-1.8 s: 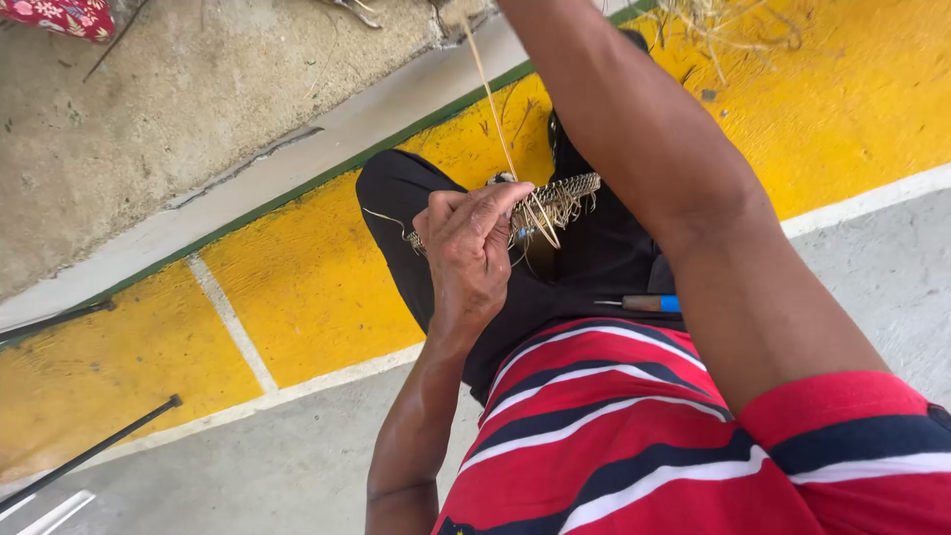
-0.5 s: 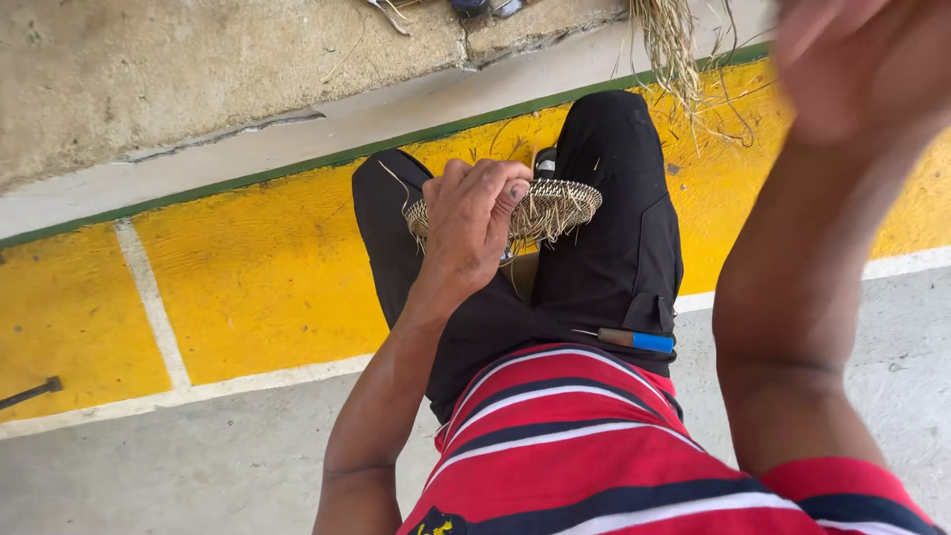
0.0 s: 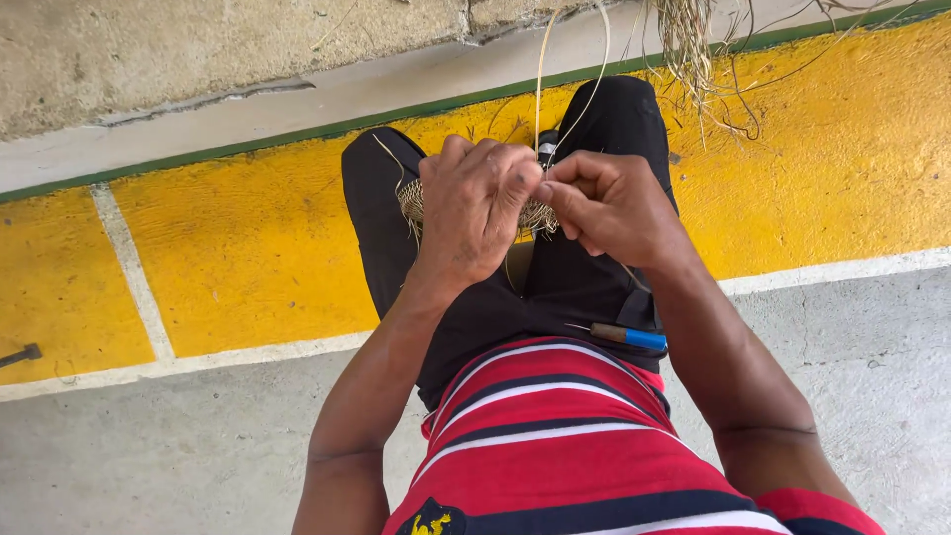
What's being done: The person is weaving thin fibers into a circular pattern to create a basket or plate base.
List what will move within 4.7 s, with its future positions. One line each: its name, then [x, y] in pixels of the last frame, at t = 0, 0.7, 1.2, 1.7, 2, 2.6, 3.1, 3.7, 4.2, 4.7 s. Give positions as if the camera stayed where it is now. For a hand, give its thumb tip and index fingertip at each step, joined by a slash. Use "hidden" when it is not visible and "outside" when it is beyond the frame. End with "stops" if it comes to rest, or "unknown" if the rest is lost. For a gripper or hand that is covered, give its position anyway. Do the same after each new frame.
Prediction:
round woven basket base: [517, 214] [511, 203] [501, 206] [510, 206] [505, 172] [504, 189] [514, 194] [515, 186] stops
blue-handled awl: [624, 336] [624, 336] [624, 336] [624, 336] [624, 336] [596, 244] [585, 245] [576, 219] [582, 231] [577, 231]
long thin fiber strand: [547, 52] [533, 92] [521, 89] [533, 97] [511, 119] [529, 145] [523, 128] [533, 137] [528, 130] [536, 125]
left hand: [532, 165]/[532, 161] [514, 178]/[525, 162] [499, 198]/[521, 162] [501, 207]/[525, 160] [502, 172]/[489, 137] [518, 199]/[497, 171] [521, 223]/[511, 185] [531, 205]/[523, 176] [533, 209]/[521, 176] [538, 203]/[517, 179]
right hand: [537, 189]/[542, 199] [575, 202]/[585, 198] [542, 201]/[547, 195] [543, 196]/[545, 188] [615, 266]/[630, 237] [582, 246]/[578, 206] [570, 248]/[562, 206] [574, 231]/[563, 185] [570, 235]/[558, 190] [564, 236]/[552, 190]

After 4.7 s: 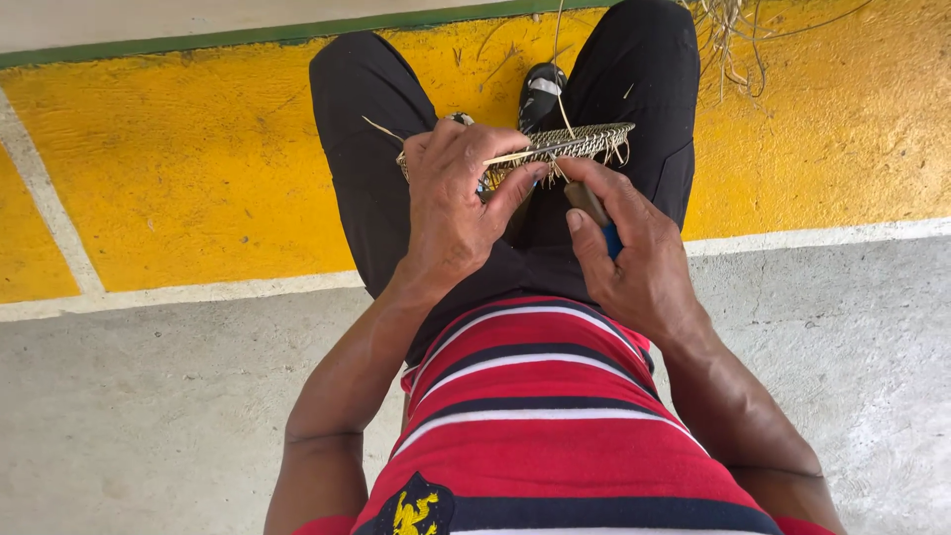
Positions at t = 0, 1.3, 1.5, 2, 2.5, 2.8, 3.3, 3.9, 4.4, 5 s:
round woven basket base: [526, 152] [519, 155] [515, 150] [510, 160] [512, 160] [509, 163] [514, 165] stops
blue-handled awl: [594, 213] [575, 218] [575, 208] [567, 226] [552, 226] [552, 231] [552, 238] [534, 218] [521, 224] [513, 226]
left hand: [545, 174]/[527, 145] [545, 171]/[514, 141] [544, 173]/[516, 141] [541, 176]/[506, 147] [534, 177]/[498, 150] [530, 188]/[502, 157] [523, 180]/[494, 155] [514, 177]/[482, 155] [511, 181]/[485, 162] [509, 175]/[479, 154]
right hand: [572, 215]/[566, 161] [566, 219]/[553, 162] [565, 209]/[558, 158] [556, 222]/[542, 170] [555, 226]/[536, 166] [544, 227]/[531, 178] [548, 229]/[526, 176] [546, 227]/[525, 169] [529, 229]/[507, 178] [520, 229]/[497, 178]

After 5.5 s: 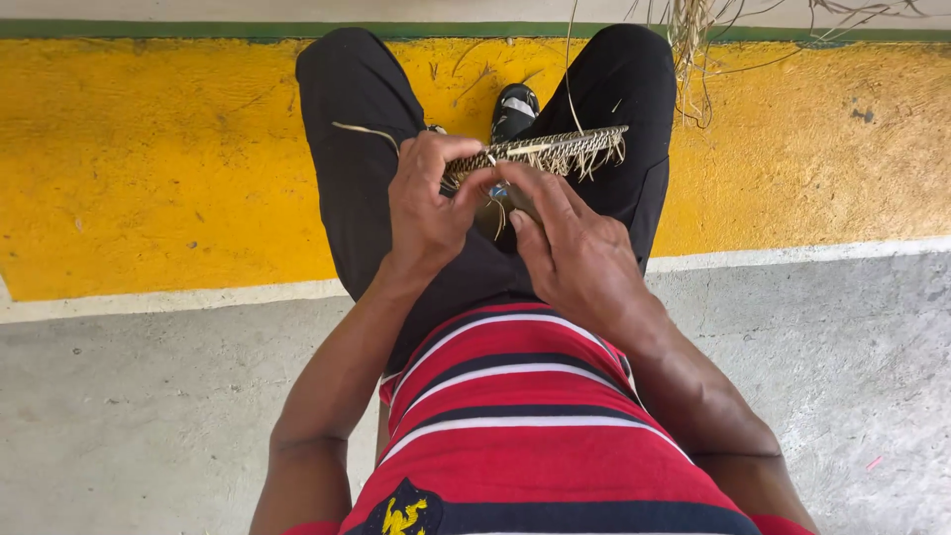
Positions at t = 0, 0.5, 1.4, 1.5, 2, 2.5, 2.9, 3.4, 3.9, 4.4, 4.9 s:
round woven basket base: [523, 153] [509, 164] [513, 92] [516, 101] [514, 174] [487, 138] [523, 172] [523, 155] [522, 162] [499, 149] [497, 141]
blue-handled awl: [525, 207] [631, 51] [567, 279] [560, 272] [554, 296] stops
long thin fiber strand: [568, 77] [543, 47] [547, 44] [548, 44] [550, 42] [560, 28] [530, 3] [510, 50] [622, 133] [608, 82] [542, 28]
left hand: [498, 168]/[471, 146] [509, 177]/[495, 144] [481, 60]/[458, 56] [490, 79]/[469, 65] [496, 184]/[478, 137] [503, 195]/[519, 166] [509, 164]/[531, 133] [523, 138]/[532, 116] [531, 136]/[528, 125] [510, 102]/[524, 87] [502, 101]/[523, 82]
right hand: [523, 225]/[511, 168] [628, 56]/[637, 39] [565, 279]/[576, 263] [559, 274]/[573, 261] [575, 167]/[599, 138] [539, 198]/[547, 179] [563, 159]/[554, 144] [554, 126]/[548, 108] [539, 69]/[536, 65] [869, 21]/outside [648, 100]/[695, 55]

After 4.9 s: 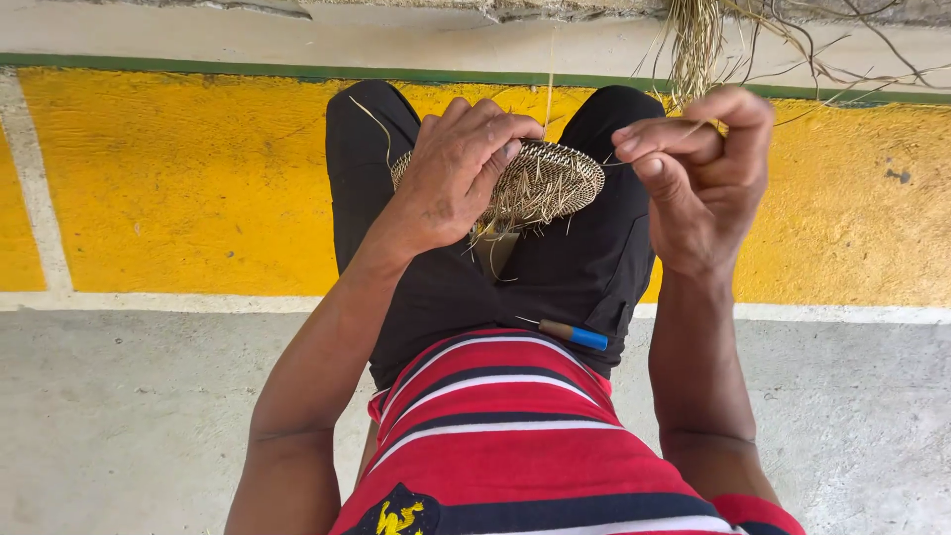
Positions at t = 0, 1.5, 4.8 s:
long thin fiber strand: [550, 92] [553, 83] [572, 62]
right hand: [646, 155]/[689, 116] [583, 181]/[587, 184] [737, 21]/outside

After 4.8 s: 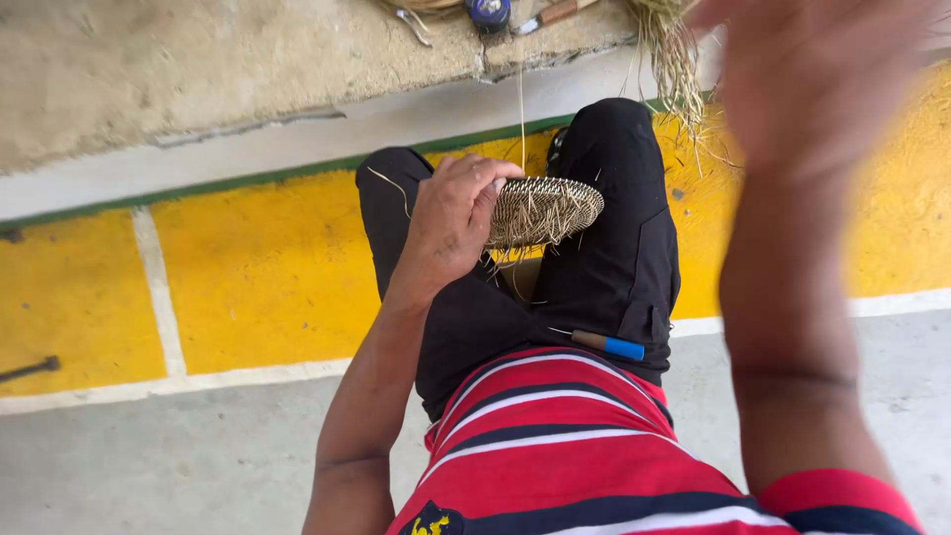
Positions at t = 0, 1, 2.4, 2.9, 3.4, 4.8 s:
round woven basket base: [513, 210] [502, 231] [513, 216] [527, 225] [526, 219] [513, 224]
long thin fiber strand: [522, 107] [596, 258] [631, 214] [590, 187] [578, 267] [541, 146]
left hand: [504, 180]/[519, 170] [500, 218]/[521, 184] [524, 194]/[541, 171] [531, 210]/[534, 199] [526, 222]/[554, 192] [515, 211]/[530, 187]
right hand: [647, 47]/outside [531, 213]/[534, 205] [573, 174]/[568, 160] [556, 171]/[567, 198] [545, 145]/[546, 155] [755, 117]/[784, 103]

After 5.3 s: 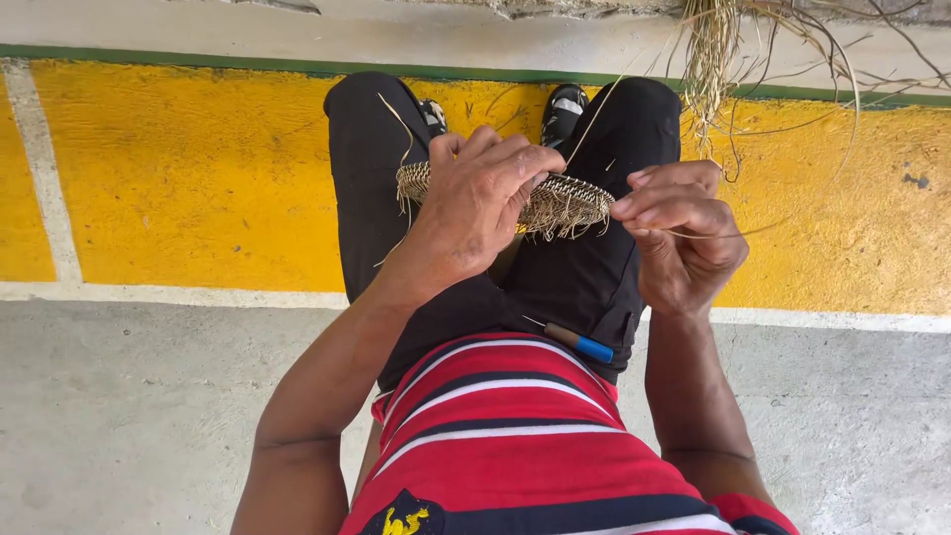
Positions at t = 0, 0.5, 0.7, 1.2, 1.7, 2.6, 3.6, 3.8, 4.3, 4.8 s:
round woven basket base: [528, 204] [529, 205] [527, 206] [536, 219] [546, 225] [548, 213] [528, 213] [526, 213] [519, 219] [539, 243]
long thin fiber strand: [743, 233] [662, 268] [775, 271] [583, 306] [552, 287] [572, 128] [593, 126] [841, 183] [742, 255] [575, 365]
left hand: [537, 183]/[562, 161] [537, 186]/[568, 154] [532, 190]/[565, 155] [532, 215]/[570, 175] [531, 223]/[570, 194] [545, 214]/[577, 197] [516, 202]/[557, 176] [517, 199]/[557, 174] [517, 208]/[561, 176] [523, 247]/[562, 212]
right hand: [628, 224]/[639, 218] [572, 192]/[577, 191] [558, 200]/[564, 193] [580, 205]/[580, 191] [618, 110]/[604, 113] outside/[588, 34] [608, 218]/[644, 198] [584, 224]/[599, 224] [546, 216]/[555, 209] [572, 214]/[561, 200]

